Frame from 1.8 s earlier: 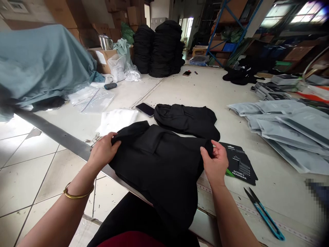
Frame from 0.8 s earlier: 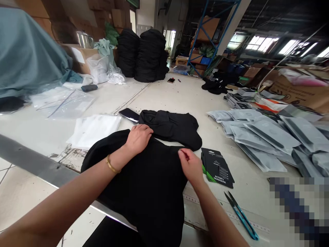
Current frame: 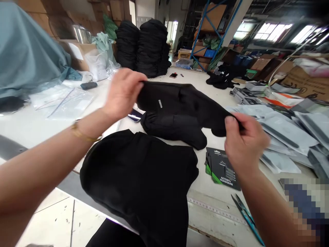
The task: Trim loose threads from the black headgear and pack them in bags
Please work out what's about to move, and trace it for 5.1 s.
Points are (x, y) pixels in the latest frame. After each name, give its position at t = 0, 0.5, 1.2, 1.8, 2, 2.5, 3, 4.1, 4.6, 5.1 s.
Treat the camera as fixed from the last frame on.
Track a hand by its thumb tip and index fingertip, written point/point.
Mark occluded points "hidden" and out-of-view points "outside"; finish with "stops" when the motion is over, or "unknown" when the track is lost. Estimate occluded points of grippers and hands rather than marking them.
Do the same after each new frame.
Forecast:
black headgear: (182, 103) (145, 180) (145, 179) (144, 176) (144, 176) (144, 176) (143, 179) (144, 177) (147, 176) (149, 176)
left hand: (138, 85)/(143, 81) (100, 189)/(111, 184) (147, 135)/(146, 143) (147, 137)/(148, 143) (150, 144)/(151, 139) (148, 143)/(150, 139) (156, 151)/(156, 140) (116, 225)/(124, 210) (116, 192)/(120, 184) (120, 182)/(123, 179)
right hand: (231, 121)/(227, 114) outside (152, 152)/(154, 148) (156, 152)/(155, 152) (156, 152)/(156, 152) (156, 153)/(155, 154) (158, 157)/(158, 152) outside/(178, 243) (191, 215)/(187, 207) (189, 203)/(187, 196)

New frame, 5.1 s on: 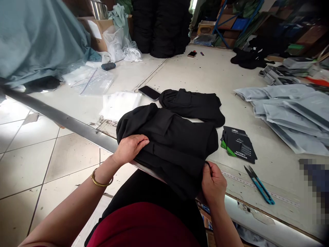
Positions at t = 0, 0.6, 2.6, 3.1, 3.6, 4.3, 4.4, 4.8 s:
black headgear: (192, 105) (192, 105) (192, 104) (198, 95) (172, 137) (165, 145) (166, 145) (163, 139)
left hand: (148, 142)/(149, 142) (131, 125)/(126, 118) (169, 108)/(174, 106) (177, 80)/(178, 81) (117, 147)/(130, 141) (172, 109)/(170, 115) (169, 107)/(169, 114) (167, 107)/(169, 103)
right hand: (206, 164)/(203, 162) (193, 192)/(192, 181) (219, 124)/(217, 120) (232, 97)/(229, 98) (200, 187)/(194, 181) (183, 135)/(179, 132) (178, 123)/(176, 121) (175, 122)/(174, 121)

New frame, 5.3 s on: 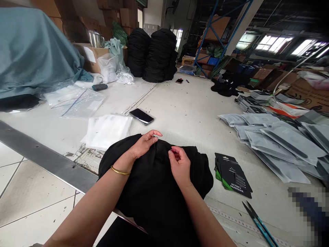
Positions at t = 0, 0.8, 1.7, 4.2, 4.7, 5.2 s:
black headgear: (155, 177) (156, 178) (161, 183) (160, 177) (163, 181) (155, 177)
left hand: (159, 138)/(161, 137) (160, 138)/(161, 137) (165, 145)/(163, 139) unknown
right hand: (170, 152)/(171, 148) (183, 146)/(184, 147) (203, 200)/(205, 194) (200, 242)/(194, 232) (200, 234)/(193, 230) (199, 234)/(192, 229)

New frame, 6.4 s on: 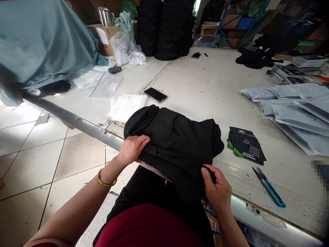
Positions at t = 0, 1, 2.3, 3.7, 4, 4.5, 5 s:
stack of black headgear: hidden (170, 145) (200, 98) stops
left hand: (149, 140)/(148, 141) (134, 123)/(139, 125) (178, 83)/(170, 79) (189, 102)/(186, 102) (187, 109)/(187, 103) (187, 107)/(186, 105) (187, 104)/(184, 105)
right hand: (203, 170)/(203, 166) (228, 167)/(225, 160) unknown

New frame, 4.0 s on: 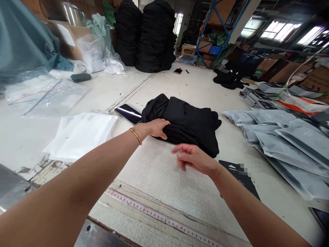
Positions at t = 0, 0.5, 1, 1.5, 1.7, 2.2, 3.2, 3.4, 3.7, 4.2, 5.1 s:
blue thread snips: hidden hidden hidden hidden hidden hidden hidden (260, 239) (186, 144) (181, 137) (180, 137)
left hand: (168, 138)/(169, 128) (168, 134)/(167, 130) (168, 131)/(165, 130) (169, 130)/(167, 127) (168, 129)/(166, 127) (164, 133)/(168, 123) (173, 133)/(168, 130) stops
right hand: (176, 152)/(173, 153) (176, 138)/(173, 134) (172, 131)/(168, 130) (174, 135)/(173, 129) (172, 133)/(168, 130) (172, 145)/(173, 141) unknown

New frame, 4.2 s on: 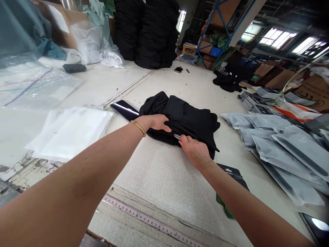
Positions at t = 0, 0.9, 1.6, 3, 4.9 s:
right hand: (181, 141)/(182, 139) (182, 141)/(180, 138) (176, 136)/(169, 132) (181, 141)/(182, 139) (176, 149)/(173, 146)

